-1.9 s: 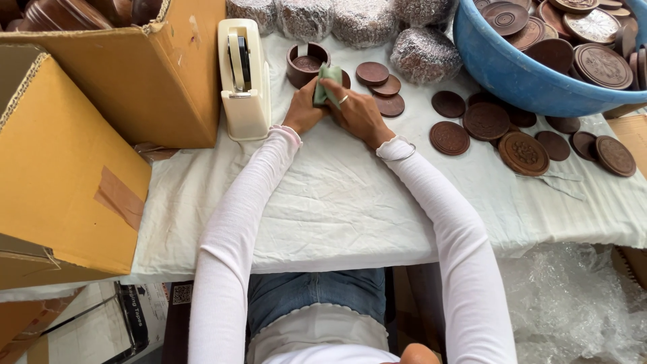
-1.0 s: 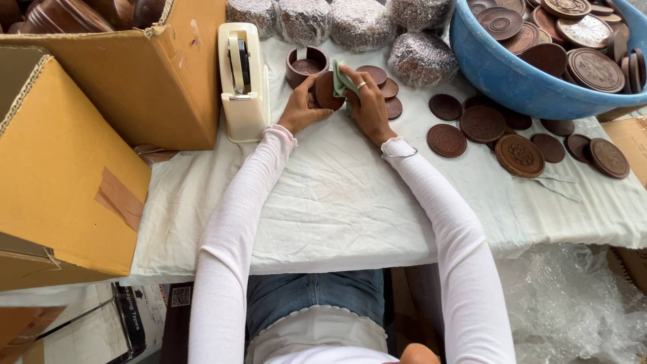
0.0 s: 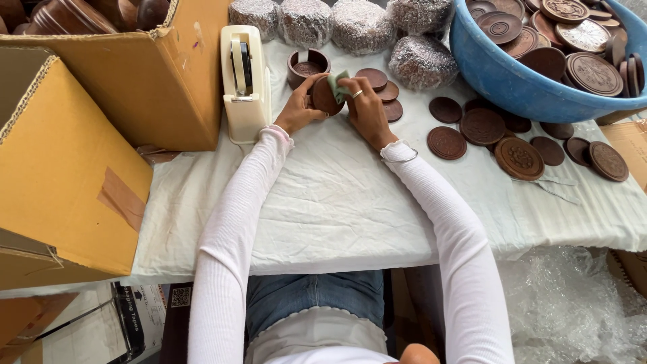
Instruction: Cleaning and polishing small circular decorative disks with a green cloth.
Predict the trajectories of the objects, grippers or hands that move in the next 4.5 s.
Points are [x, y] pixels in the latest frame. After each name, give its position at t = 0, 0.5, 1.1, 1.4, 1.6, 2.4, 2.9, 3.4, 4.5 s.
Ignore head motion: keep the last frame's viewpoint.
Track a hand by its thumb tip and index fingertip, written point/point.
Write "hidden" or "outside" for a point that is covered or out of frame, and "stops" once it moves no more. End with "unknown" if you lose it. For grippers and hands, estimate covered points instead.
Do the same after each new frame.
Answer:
green cloth: [338, 84] [334, 92] [333, 88] [326, 99] [341, 86] [329, 96] [336, 86] [324, 92] [328, 93]
left hand: [327, 118]/[328, 74] [325, 103]/[327, 75] [323, 91]/[327, 73] [317, 83]/[324, 74] [318, 84]/[326, 77] [312, 80]/[323, 75] [333, 118]/[334, 89] [328, 114]/[329, 99] [327, 106]/[326, 92]
right hand: [347, 97]/[340, 80] [339, 104]/[335, 88] [343, 98]/[337, 84] [335, 107]/[331, 95] [347, 93]/[345, 79] [337, 108]/[333, 94] [338, 103]/[324, 90] [335, 101]/[316, 83] [343, 96]/[328, 79]

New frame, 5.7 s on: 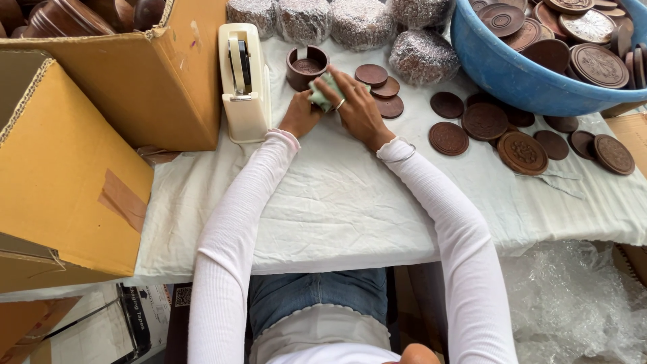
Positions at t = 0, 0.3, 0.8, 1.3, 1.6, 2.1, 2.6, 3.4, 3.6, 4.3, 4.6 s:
green cloth: [322, 92] [339, 84] [323, 88] [335, 82] [327, 86] [331, 87] [336, 88] [324, 92] [323, 95] [326, 95] [327, 91]
left hand: [323, 108]/[325, 96] [331, 106]/[330, 87] [322, 108]/[321, 96] [331, 107]/[326, 83] [328, 108]/[327, 94] [333, 102]/[329, 91] [333, 106]/[330, 89] [324, 110]/[325, 100] stops
right hand: [339, 99]/[318, 79] [344, 89]/[352, 58] [319, 113]/[311, 85] [339, 91]/[337, 61] [333, 102]/[312, 81] [347, 97]/[330, 70] [347, 97]/[338, 68] [333, 101]/[314, 82] [335, 101]/[323, 73] [337, 95]/[327, 74] [335, 101]/[315, 81]

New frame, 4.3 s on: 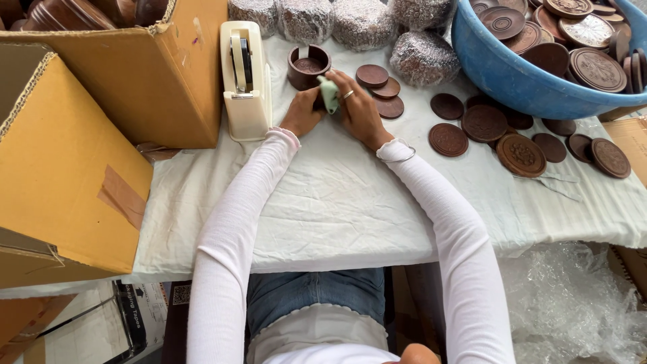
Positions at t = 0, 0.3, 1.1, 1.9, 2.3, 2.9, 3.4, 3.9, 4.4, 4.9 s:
green cloth: [329, 94] [329, 90] [328, 91] [340, 90] [330, 88] [332, 91] [334, 88] [345, 76] [343, 81] [330, 83]
dark brown carved wooden disk: [319, 100] hidden hidden [326, 94] [325, 96] [322, 98] [322, 82] [330, 94] [326, 95] [324, 94]
left hand: [326, 108]/[328, 94] [325, 111]/[328, 96] [324, 112]/[326, 103] [330, 107]/[332, 85] [325, 109]/[328, 95] [328, 109]/[331, 90] [315, 71]/[329, 74] [315, 77]/[329, 73] [313, 72]/[335, 77] [311, 74]/[330, 75]
right hand: [339, 94]/[329, 73] [337, 100]/[318, 80] [332, 100]/[318, 81] [345, 88]/[342, 67] [338, 97]/[319, 75] [344, 100]/[332, 70] [343, 86]/[337, 68] [350, 78]/[349, 65] [347, 92]/[339, 62] [333, 97]/[325, 70]

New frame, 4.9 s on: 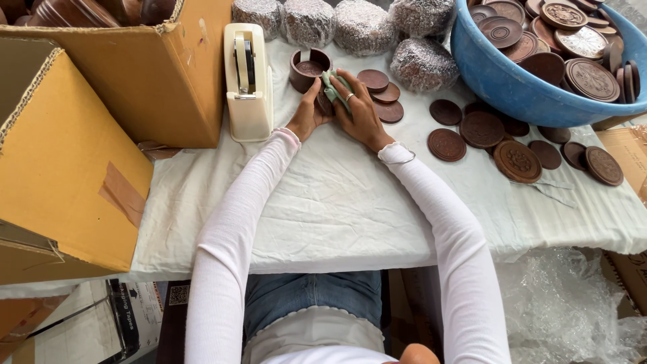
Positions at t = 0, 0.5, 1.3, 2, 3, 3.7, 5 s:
green cloth: [335, 89] [336, 88] [328, 97] [346, 91] hidden [350, 89] [330, 94]
dark brown carved wooden disk: [327, 99] [330, 99] [331, 92] [330, 94] [338, 90] [333, 95] [328, 84]
left hand: [315, 79]/[333, 81] [322, 82]/[335, 78] [319, 80]/[338, 68] [322, 78]/[339, 70] [325, 80]/[343, 74] [324, 79]/[342, 72] [312, 78]/[331, 77]
right hand: [337, 102]/[331, 76] [342, 96]/[335, 74] [334, 108]/[324, 90] [340, 94]/[345, 74] [331, 115]/[327, 98] [345, 92]/[351, 75] [326, 108]/[322, 84]

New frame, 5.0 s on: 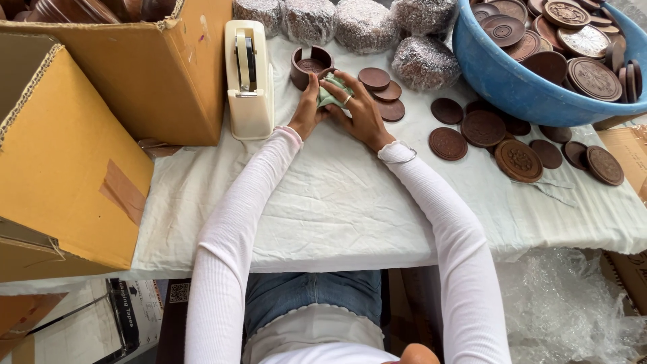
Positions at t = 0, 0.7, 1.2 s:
right hand: [327, 106]/[323, 83] [338, 108]/[325, 101] [347, 95]/[342, 83]

